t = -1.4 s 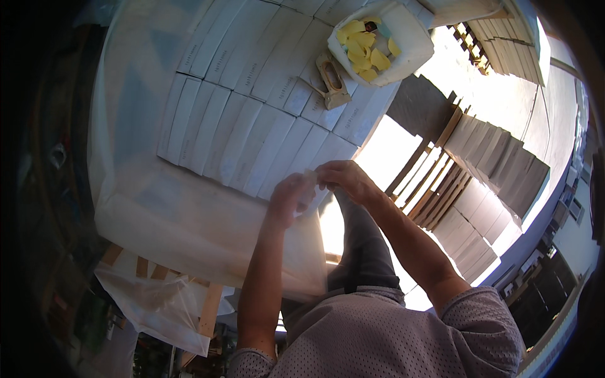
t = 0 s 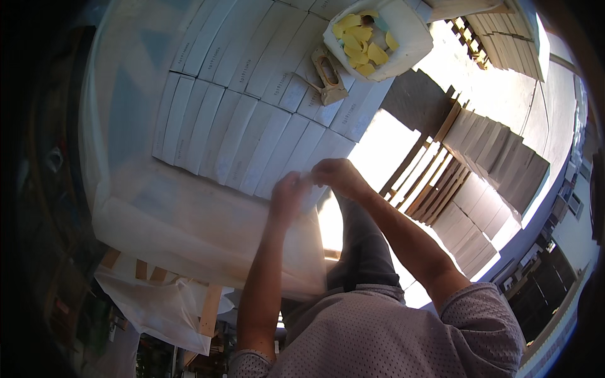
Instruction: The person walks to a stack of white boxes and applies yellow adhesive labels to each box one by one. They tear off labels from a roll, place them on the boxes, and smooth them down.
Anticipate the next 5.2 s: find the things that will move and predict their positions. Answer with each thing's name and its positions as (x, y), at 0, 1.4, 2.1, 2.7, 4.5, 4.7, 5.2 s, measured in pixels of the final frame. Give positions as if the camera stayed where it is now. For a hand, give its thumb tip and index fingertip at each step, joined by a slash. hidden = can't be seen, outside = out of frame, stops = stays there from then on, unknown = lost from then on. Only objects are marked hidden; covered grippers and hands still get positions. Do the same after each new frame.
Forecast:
white adhesive label: (308, 180) (309, 180) (310, 179) (327, 171) (264, 89) stops
yellow label backing sheet: (308, 190) (310, 193) (309, 191) (330, 179) hidden hidden hidden
left hand: (307, 180)/(306, 182) (308, 180)/(302, 184) (303, 179)/(304, 180) (320, 167)/(323, 167) (268, 103)/(258, 89) (266, 104)/(255, 89) (265, 107)/(255, 91)
right hand: (315, 176)/(315, 177) (312, 178)/(314, 179) (315, 179)/(316, 173) (328, 170)/(327, 170) (270, 79)/(272, 78) (269, 76)/(273, 74) (272, 68)/(283, 66)

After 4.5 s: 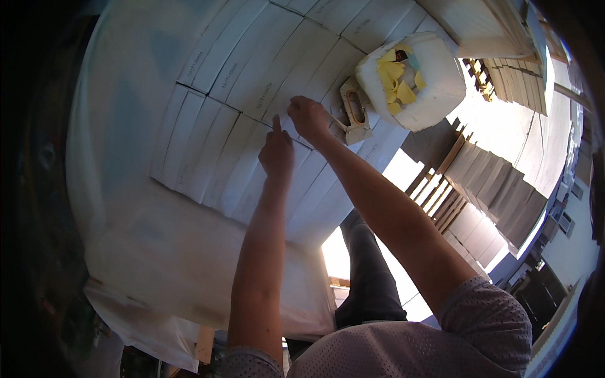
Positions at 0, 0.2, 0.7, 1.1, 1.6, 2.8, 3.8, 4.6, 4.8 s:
white adhesive label: hidden hidden hidden hidden hidden (320, 307) (337, 332) (300, 324) (298, 324)
yellow label backing sheet: hidden hidden hidden hidden hidden (324, 304) (338, 332) (299, 327) (297, 326)
left hand: (285, 133)/(275, 116) (282, 133)/(271, 116) (281, 137)/(271, 117) (293, 174)/(288, 169) (309, 222)/(324, 226) (308, 303)/(327, 299) (341, 326)/(339, 320) (302, 316)/(302, 312) (300, 313)/(299, 308)
right hand: (291, 107)/(292, 106) (290, 104)/(293, 101) (293, 94)/(305, 93) (289, 104)/(295, 93) (317, 240)/(318, 230) (339, 301)/(335, 291) (361, 330)/(349, 323) (323, 320)/(315, 315) (319, 321)/(312, 315)

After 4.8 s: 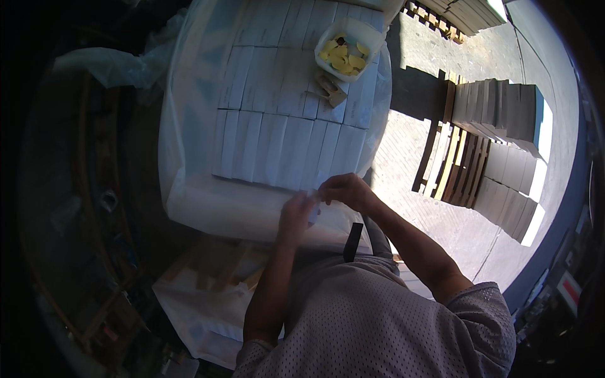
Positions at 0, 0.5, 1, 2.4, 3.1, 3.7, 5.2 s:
white adhesive label: (314, 206) (314, 199) (307, 196) (370, 141) (319, 158) (257, 168) (264, 167)
yellow label backing sheet: (314, 209) (313, 202) (306, 199) (334, 109) hidden hidden hidden
left hand: (314, 197)/(316, 199) (315, 199)/(314, 203) (306, 197)/(307, 199) (329, 103)/(327, 104) (290, 155)/(291, 158) (264, 179)/(261, 181) (263, 170)/(263, 174)
right hand: (324, 192)/(321, 194) (317, 198)/(322, 198) (316, 193)/(315, 192) (380, 139)/(376, 142) (325, 155)/(327, 154) (260, 163)/(259, 160) (264, 157)/(269, 157)

